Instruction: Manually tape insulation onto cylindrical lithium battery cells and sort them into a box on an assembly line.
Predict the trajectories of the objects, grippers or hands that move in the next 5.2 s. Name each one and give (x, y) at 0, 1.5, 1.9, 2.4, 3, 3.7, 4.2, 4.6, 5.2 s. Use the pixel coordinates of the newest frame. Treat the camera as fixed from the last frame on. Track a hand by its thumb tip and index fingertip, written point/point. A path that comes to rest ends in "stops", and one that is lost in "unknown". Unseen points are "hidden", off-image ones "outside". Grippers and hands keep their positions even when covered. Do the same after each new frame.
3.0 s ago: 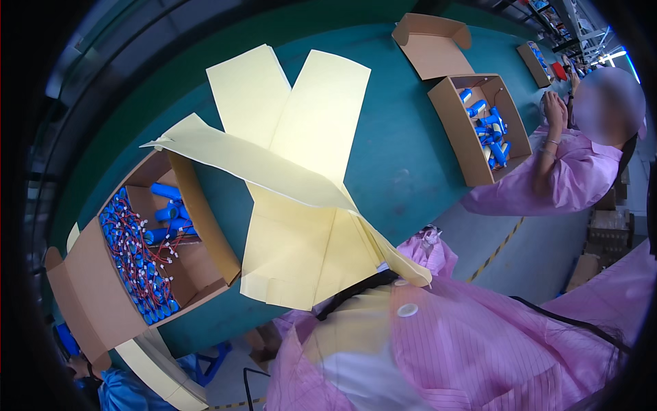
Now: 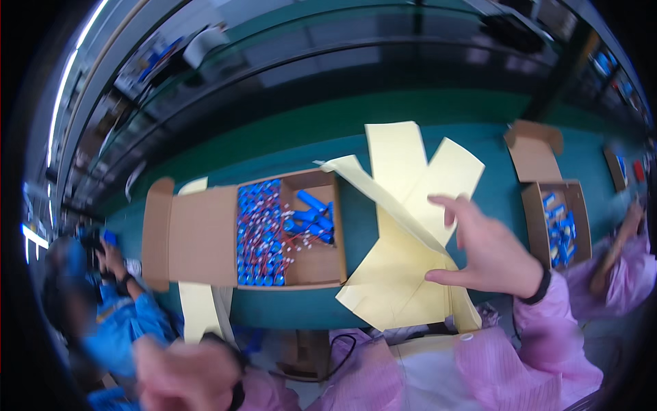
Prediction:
creased yellow backing sheet: (400, 216) (400, 216) (400, 216) (400, 216) (400, 216) (400, 216) (400, 216) (400, 216) (493, 190)
blue battery cell with wire lead: hidden hidden hidden hidden (317, 219) (381, 164) (489, 208) (452, 222) (413, 204)
left hand: (161, 384)/(177, 364) (450, 336)/(452, 334) (458, 339)/(464, 336) (444, 342)/(438, 342) outside/(216, 383) outside outside (454, 234)/(443, 220) (425, 218)/(413, 214)
right hand: (445, 266)/(436, 210) (564, 216)/(577, 173) (605, 142)/(610, 91) (575, 167)/(580, 108) (337, 213)/(324, 206) (400, 161)/(395, 161) (493, 186)/(490, 185) (457, 190)/(447, 184) (479, 222)/(476, 188)

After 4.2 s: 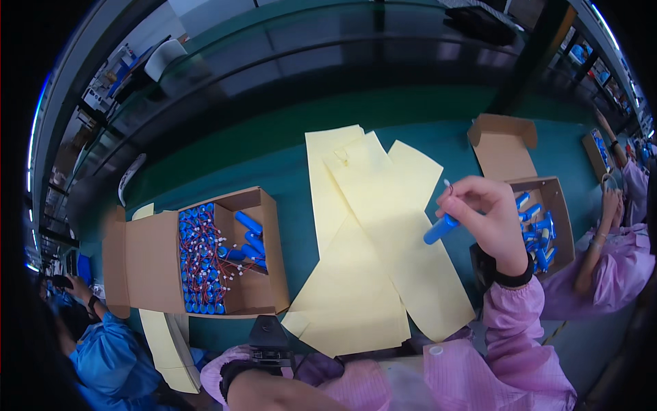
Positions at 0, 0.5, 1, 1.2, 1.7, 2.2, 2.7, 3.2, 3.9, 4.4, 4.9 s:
creased yellow backing sheet: (402, 234) (402, 234) (453, 199) stops
blue battery cell with wire lead: (441, 228) (393, 250) (351, 229) (314, 240) (296, 331) (303, 305) (313, 270) (326, 224) (356, 238) (342, 222) (354, 227)
small yellow adhesive pad: hidden hidden hidden hidden hidden hidden hidden (425, 210) (387, 239) (376, 238) (374, 239)
left hand: outside (397, 262)/(387, 244) (365, 243)/(352, 240) (346, 250)/(333, 242) (332, 346)/(302, 330) (341, 339)/(316, 313) (352, 326)/(328, 303) (311, 214)/(341, 207) (360, 234)/(359, 213) (333, 217)/(349, 207) (338, 219)/(359, 212)
right hand: (444, 202)/(441, 200) (395, 214)/(384, 206) (437, 237)/(431, 199) (433, 252)/(422, 221) (329, 337)/(316, 325) (334, 340)/(333, 327) (338, 336)/(340, 323) (424, 225)/(423, 226) (394, 249)/(394, 243) (386, 250)/(386, 246) (382, 252)/(387, 247)

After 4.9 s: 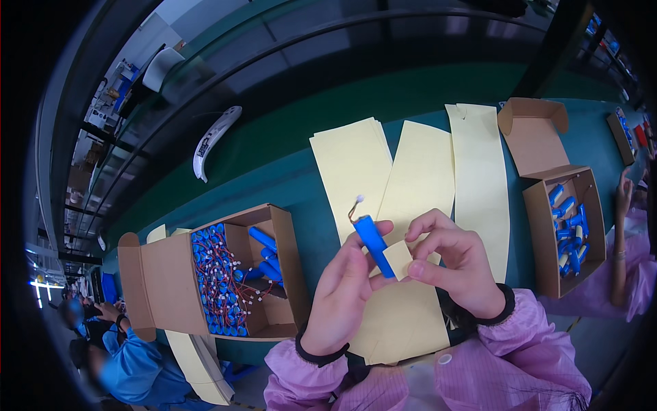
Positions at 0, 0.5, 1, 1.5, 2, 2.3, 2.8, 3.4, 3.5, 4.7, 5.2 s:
blue battery cell with wire lead: (376, 247) (383, 250) (390, 247) (398, 275) hidden hidden hidden hidden hidden hidden hidden
left hand: (356, 241)/(380, 225) (377, 248)/(392, 228) (390, 262)/(398, 235) (393, 274)/(392, 284) (411, 282)/(413, 276) (423, 287)/(424, 258) (408, 288)/(403, 254) (417, 286)/(403, 256) (420, 289)/(405, 260) (412, 295)/(410, 271) (475, 324)/(490, 268)
right hand: (408, 275)/(413, 268) (409, 271)/(414, 264) (404, 272)/(425, 264) (409, 301)/(407, 241) (459, 337)/(465, 302) (568, 253)/(572, 245) unknown

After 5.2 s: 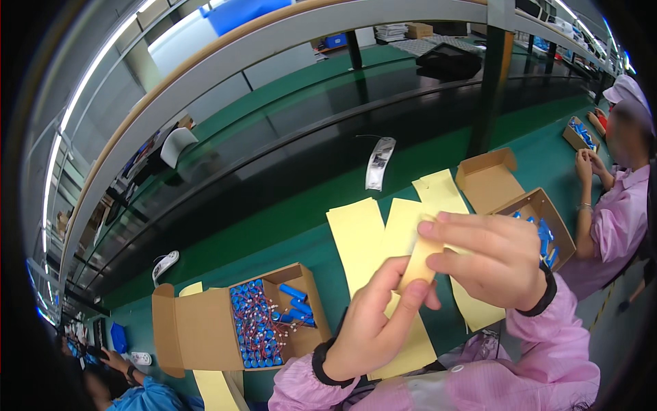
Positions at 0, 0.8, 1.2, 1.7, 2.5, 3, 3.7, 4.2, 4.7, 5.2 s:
roll of masking tape: (422, 257) (350, 233) (344, 233) (345, 235) (366, 248) (373, 246) (338, 242) (338, 245) stops
left hand: (418, 286)/(424, 263) (362, 272)/(360, 250) (359, 272)/(359, 257) (358, 276)/(356, 266) (361, 283)/(360, 243) (355, 276)/(360, 261) (362, 269)/(348, 237) (351, 270)/(344, 241) (356, 265)/(344, 236) (349, 263)/(340, 237)
right hand: (448, 257)/(438, 250) (378, 255)/(376, 231) (375, 257)/(375, 226) (382, 263)/(381, 236) (378, 239)/(361, 206) (383, 229)/(361, 197) (376, 246)/(372, 234) (375, 245)/(367, 232) (374, 242)/(364, 228) (371, 240)/(364, 227)

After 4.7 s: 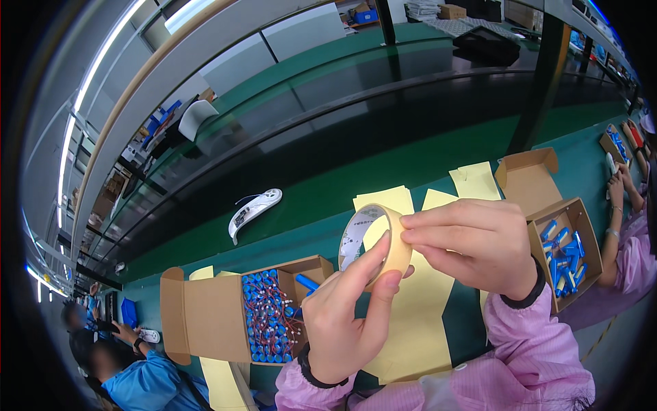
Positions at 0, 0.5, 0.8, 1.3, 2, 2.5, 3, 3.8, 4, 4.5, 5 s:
roll of masking tape: (376, 247) (372, 247) (378, 249) (376, 250) (376, 250) (428, 247) (415, 334) (347, 260) (348, 261) (357, 254) (393, 280)
torn piece of masking tape: hidden hidden hidden hidden hidden hidden hidden hidden hidden (383, 254) (398, 275)
left hand: (396, 272)/(386, 236) (388, 269)/(380, 236) (396, 271)/(382, 236) (401, 272)/(384, 237) (400, 269)/(384, 234) (399, 307)/(402, 296) (387, 287)/(401, 302) (365, 270)/(358, 257) (375, 266)/(366, 258) (373, 261)/(374, 251) (373, 282)/(397, 268)
right hand: (421, 247)/(413, 230) (418, 243)/(412, 229) (416, 241)/(408, 226) (416, 243)/(421, 235) (416, 242)/(426, 234) (448, 218)/(452, 209) (412, 289)/(401, 277) (394, 230)/(390, 214) (387, 250)/(391, 235) (401, 241)/(412, 235) (418, 263)/(428, 264)

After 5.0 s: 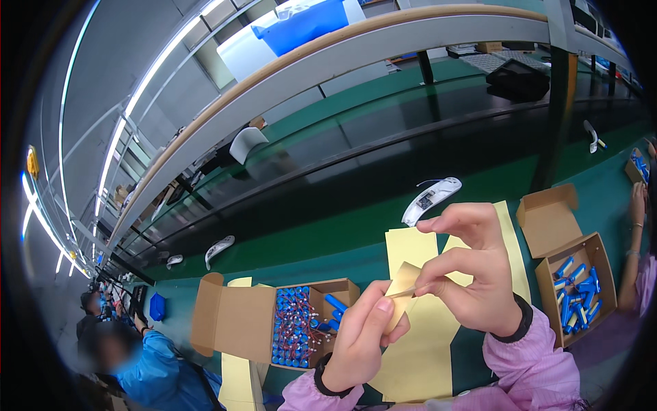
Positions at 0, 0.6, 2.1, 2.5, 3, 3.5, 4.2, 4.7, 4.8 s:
roll of masking tape: (400, 298) (297, 184) hidden hidden hidden hidden hidden hidden hidden
torn piece of masking tape: (402, 293) (509, 214) (394, 280) (409, 289) (421, 272) (395, 309) (396, 304) (413, 270) (445, 255)
left hand: (383, 296)/(406, 289) (302, 215)/(304, 206) (388, 282)/(381, 282) (399, 288)/(399, 283) (383, 277)/(409, 286) (384, 301)/(393, 295) (395, 314)/(401, 281) (409, 304)/(407, 258) (399, 318)/(367, 258)
right hand: (418, 283)/(423, 284) (516, 238)/(529, 215) (465, 252)/(460, 178) (414, 284)/(408, 263) (427, 277)/(422, 277) (397, 319)/(393, 320) (412, 313)/(403, 300) (416, 287)/(425, 269) (425, 287)/(444, 263)

